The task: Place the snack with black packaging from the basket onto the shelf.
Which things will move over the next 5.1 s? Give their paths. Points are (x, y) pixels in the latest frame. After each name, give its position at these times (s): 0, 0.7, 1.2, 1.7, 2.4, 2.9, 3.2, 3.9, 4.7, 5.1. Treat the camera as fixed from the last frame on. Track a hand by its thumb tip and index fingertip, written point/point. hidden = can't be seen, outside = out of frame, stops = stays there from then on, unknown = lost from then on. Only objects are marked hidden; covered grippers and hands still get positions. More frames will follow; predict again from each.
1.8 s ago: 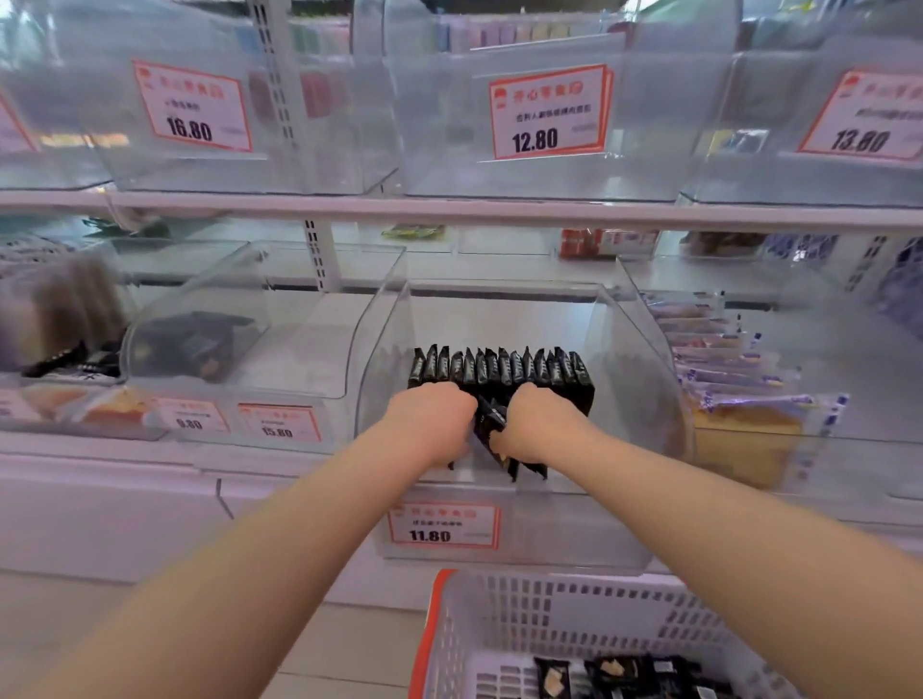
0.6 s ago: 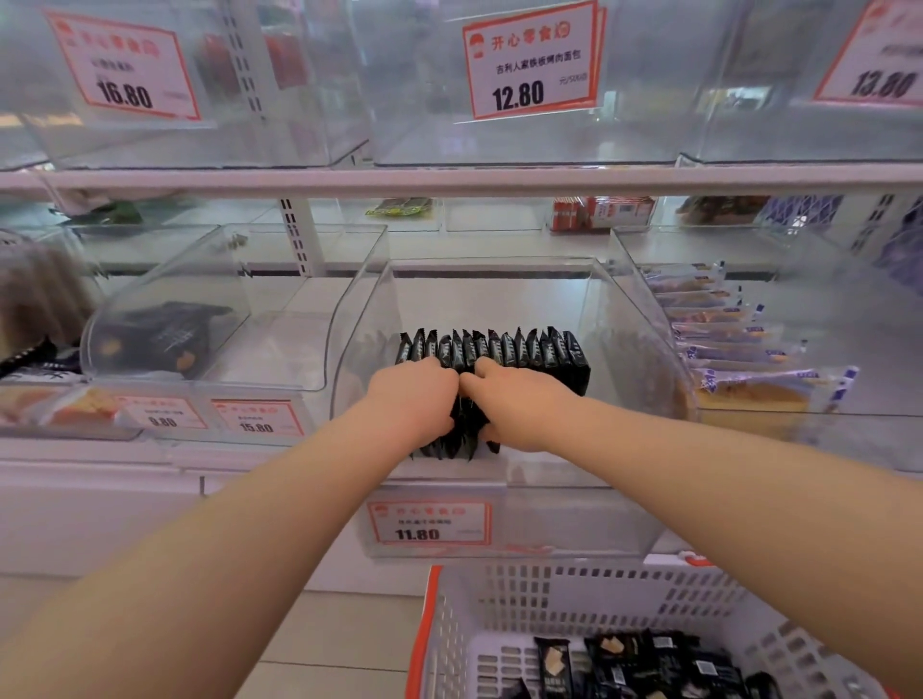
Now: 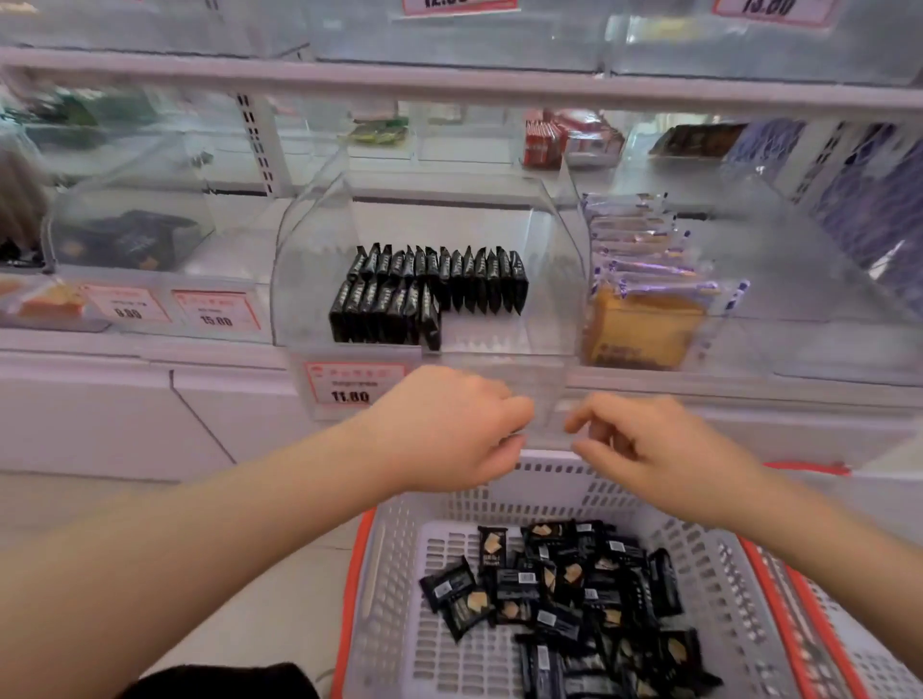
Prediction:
bunch of black snack packets: hidden hidden (549, 670) (550, 664) (555, 638) (550, 679) (547, 627) (565, 586) (550, 621) (507, 641)
black snack packet: hidden hidden (641, 649) (627, 614) (571, 633) (561, 679) (556, 624) hidden hidden hidden
black snack packet: hidden hidden hidden hidden hidden (647, 696) (641, 639) (601, 592) (568, 609) hidden
left hand: (528, 434)/(511, 424) (560, 643)/(550, 648) (558, 662)/(523, 655) (554, 652)/(545, 660) (577, 631)/(567, 625) (553, 666)/(543, 668) (547, 617)/(537, 607) (570, 591)/(566, 559) (560, 621)/(533, 592) (527, 643)/(491, 608)
right hand: (567, 443)/(559, 439) (679, 667)/(655, 637) (647, 642)/(653, 634) (634, 606)/(636, 613) (568, 628)/(573, 610) outside (644, 634)/(627, 617) (615, 588)/(593, 607) (598, 627)/(591, 629) (651, 681)/(623, 664)

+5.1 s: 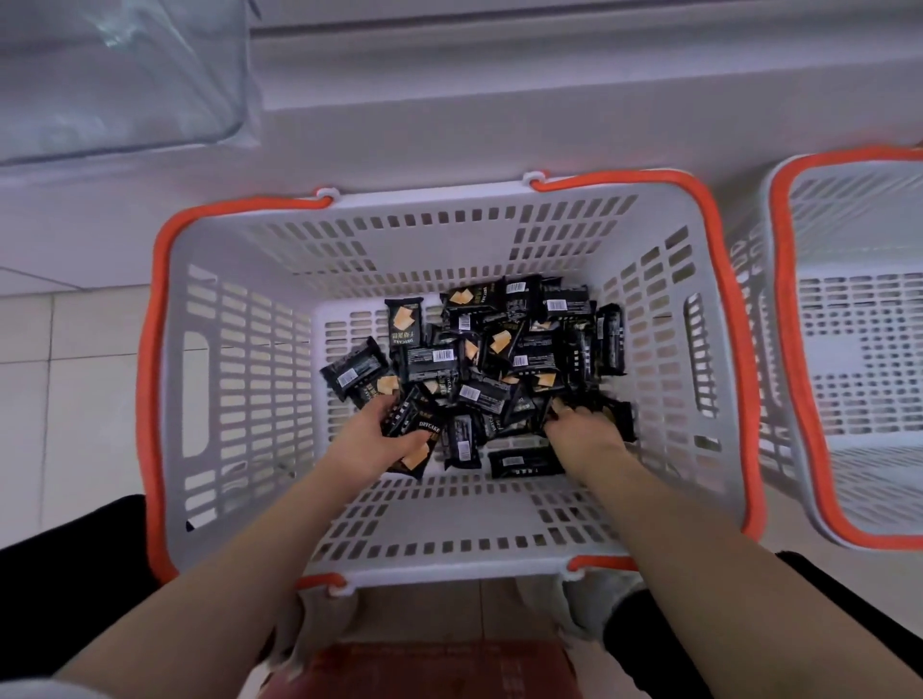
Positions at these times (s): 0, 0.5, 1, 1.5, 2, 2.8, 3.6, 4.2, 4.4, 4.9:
bunch of black snack packets: (411, 428) (411, 379) (380, 414) hidden outside outside outside outside stops
few black snack packets: (565, 408) (510, 368) (411, 406) hidden outside outside outside outside outside hidden
left hand: (429, 431)/(396, 394) (421, 373)/(399, 335) (357, 422)/(331, 298) unknown
right hand: (575, 438)/(551, 420) (508, 376)/(514, 329) (351, 473)/(397, 410) unknown

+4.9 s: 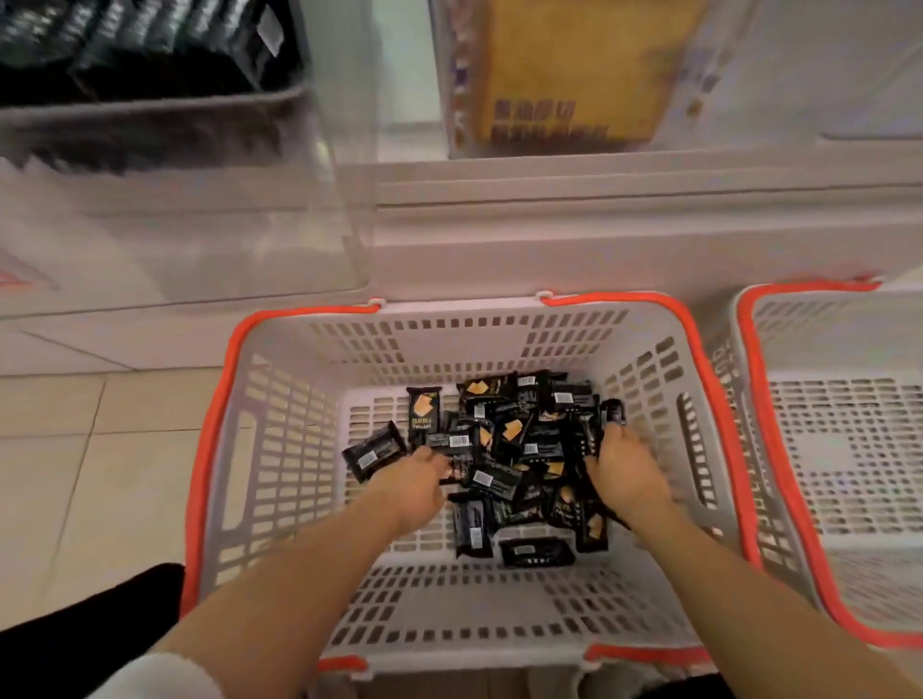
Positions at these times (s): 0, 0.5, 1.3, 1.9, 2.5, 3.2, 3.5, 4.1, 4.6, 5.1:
bunch of black snack packets: hidden (443, 444) (450, 447) (453, 490) (440, 454) (439, 476) (439, 482) hidden outside (242, 42)
black snack packet: hidden hidden (544, 426) (483, 486) (445, 452) hidden hidden hidden hidden hidden
black snack packet: hidden hidden hidden hidden (512, 478) (499, 480) (469, 475) hidden hidden hidden
left hand: (441, 482)/(447, 456) (445, 454)/(448, 412) (441, 437)/(467, 443) (451, 465)/(444, 461) (457, 464)/(438, 452) (442, 526)/(441, 449) (453, 508)/(458, 434) outside (255, 83)/(216, 2) (221, 79)/outside
right hand: (591, 455)/(603, 439) (583, 465)/(584, 444) (544, 424)/(544, 414) (486, 484)/(482, 472) (494, 490)/(491, 462) (471, 495)/(464, 462) (448, 501)/(415, 440) unknown

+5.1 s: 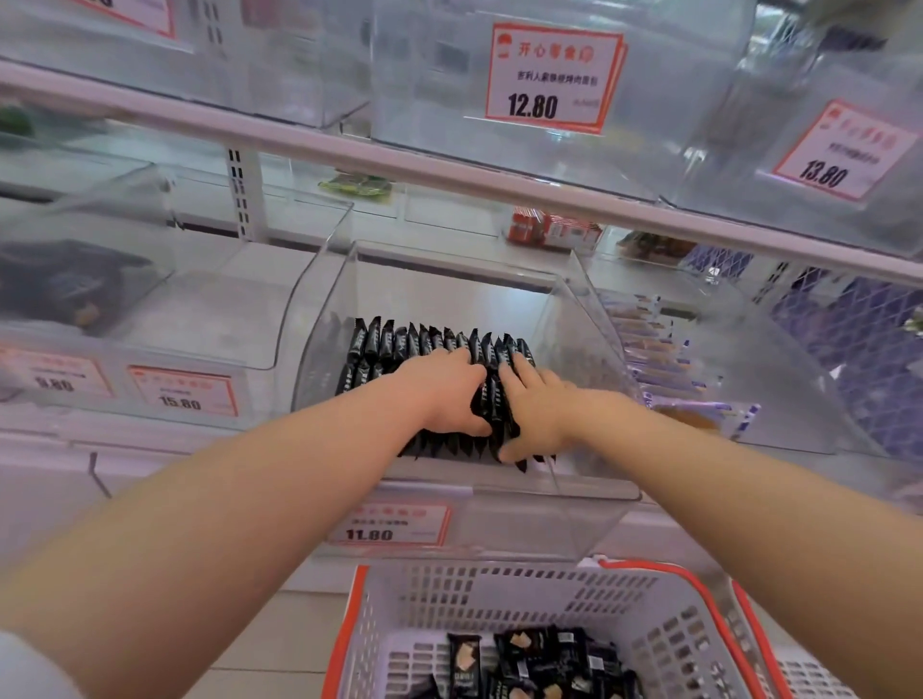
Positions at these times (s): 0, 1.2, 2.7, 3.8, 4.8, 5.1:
bunch of black snack packets: (505, 411) (530, 410) stops
left hand: (493, 426)/(477, 379) (662, 595)/(630, 584) outside (548, 686)/outside outside outside
right hand: (501, 452)/(506, 363) (668, 568)/(659, 569) outside outside outside outside

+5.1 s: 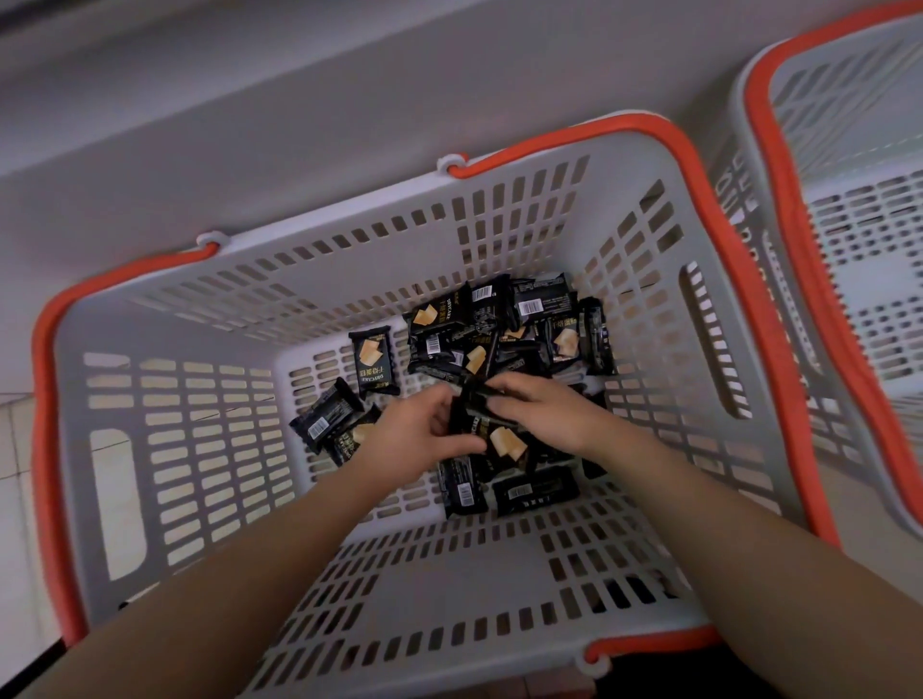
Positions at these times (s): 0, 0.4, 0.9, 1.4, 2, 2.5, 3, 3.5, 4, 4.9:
bunch of black snack packets: (461, 422) (441, 420) (444, 395) hidden hidden hidden hidden hidden hidden hidden
bunch of black snack packets: (498, 425) (507, 395) (517, 381) (323, 465) hidden hidden hidden hidden hidden hidden
left hand: (484, 443)/(466, 419) (439, 421)/(419, 405) (455, 415)/(434, 394) outside unknown
right hand: (477, 400)/(470, 393) (498, 379)/(503, 380) (504, 358)/(511, 360) (242, 386)/(327, 294) unknown

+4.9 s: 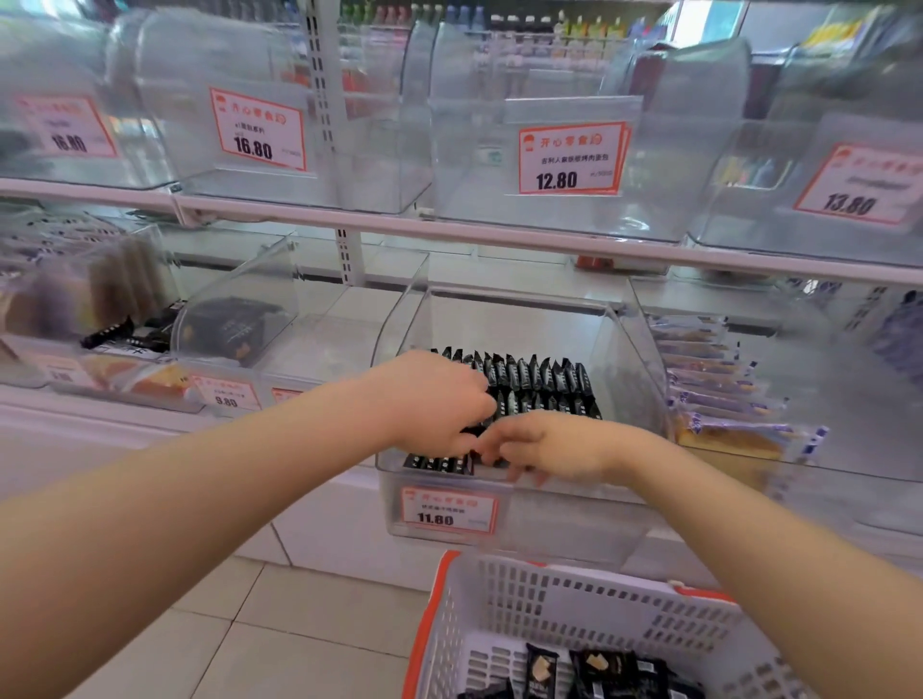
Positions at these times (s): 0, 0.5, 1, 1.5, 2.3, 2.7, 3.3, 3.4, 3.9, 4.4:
left hand: (491, 427)/(479, 411) (629, 660)/(616, 634) outside outside outside outside outside outside outside outside
right hand: (499, 448)/(470, 453) (678, 634)/(686, 653) outside outside outside outside outside outside outside outside

